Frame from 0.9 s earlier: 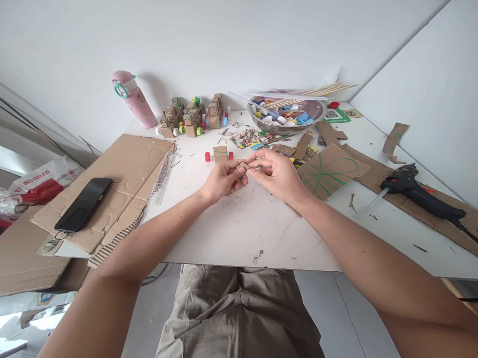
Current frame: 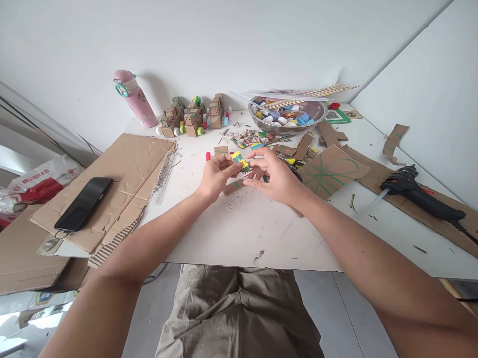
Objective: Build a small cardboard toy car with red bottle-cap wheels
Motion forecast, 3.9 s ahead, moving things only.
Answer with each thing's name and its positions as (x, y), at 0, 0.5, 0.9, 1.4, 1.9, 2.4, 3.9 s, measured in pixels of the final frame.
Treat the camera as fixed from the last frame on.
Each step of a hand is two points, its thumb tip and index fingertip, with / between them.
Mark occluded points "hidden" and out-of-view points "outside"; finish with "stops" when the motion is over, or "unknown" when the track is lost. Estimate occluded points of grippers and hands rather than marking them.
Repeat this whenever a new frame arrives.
cardboard strip with yellow and blue print: (240, 160) (247, 167) stops
right hand: (236, 182)/(247, 163) (240, 171)/(253, 169) (240, 172)/(250, 168) (240, 168)/(255, 169) (239, 171)/(249, 167) (241, 170)/(253, 170) (239, 167)/(247, 169)

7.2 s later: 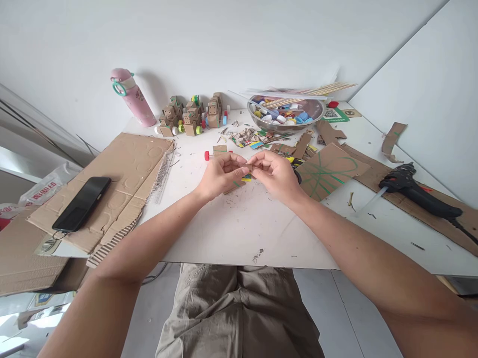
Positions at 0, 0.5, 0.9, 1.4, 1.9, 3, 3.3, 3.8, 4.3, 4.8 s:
left hand: (254, 170)/(242, 166) (257, 174)/(243, 164) (260, 174)/(243, 164) (258, 165)/(253, 170) (247, 169)/(233, 177) (244, 170)/(236, 177) (250, 172)/(236, 177) (259, 171)/(242, 181) (254, 161)/(237, 163) (239, 167)/(241, 164)
right hand: (242, 169)/(248, 167) (241, 172)/(252, 167) (245, 169)/(255, 167) (242, 167)/(246, 161) (233, 175)/(245, 167) (236, 173)/(252, 169) (242, 165)/(255, 169) (249, 165)/(264, 180) (245, 164)/(245, 162) (237, 171)/(241, 167)

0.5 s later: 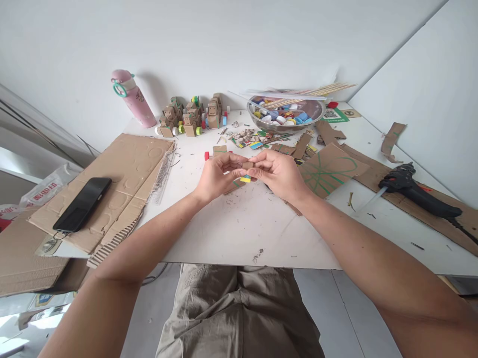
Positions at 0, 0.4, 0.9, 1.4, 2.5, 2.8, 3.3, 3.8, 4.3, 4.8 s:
left hand: (256, 174)/(243, 165) (259, 175)/(243, 165) (257, 165)/(253, 170) (247, 169)/(233, 177) (244, 170)/(236, 178) (250, 173)/(236, 178) (259, 171)/(242, 181) (254, 162)/(237, 163) (239, 168)/(241, 165) (242, 169)/(245, 165)
right hand: (241, 172)/(252, 167) (244, 170)/(254, 167) (242, 167)/(246, 162) (233, 176)/(245, 168) (236, 174)/(252, 170) (241, 166)/(254, 169) (249, 166)/(264, 180) (245, 165)/(245, 162) (237, 172)/(241, 167) (240, 172)/(241, 167)

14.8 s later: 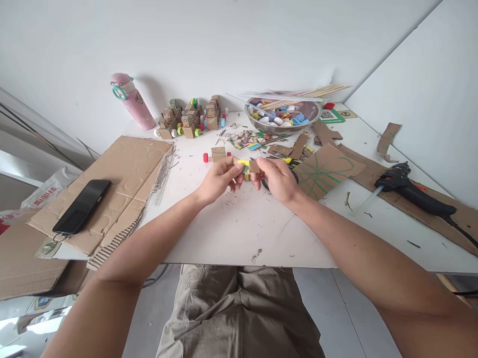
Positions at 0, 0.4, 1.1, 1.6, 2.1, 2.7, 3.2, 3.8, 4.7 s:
cardboard strip with yellow and green print: (249, 166) (239, 169) (246, 171) stops
left hand: (255, 161)/(235, 174) (247, 159)/(229, 167) (251, 171)/(237, 169) (249, 174)/(238, 170) (245, 172)/(238, 169) (250, 169)/(237, 170) (247, 159)/(239, 168) (254, 169)/(235, 172) (260, 170)/(240, 178)
right hand: (256, 150)/(256, 180) (233, 176)/(240, 174) (241, 171)/(247, 167) (245, 171)/(249, 168) (242, 171)/(250, 169) (244, 171)/(250, 168) (243, 170)/(253, 171) (241, 159)/(246, 169) (241, 163)/(248, 187)

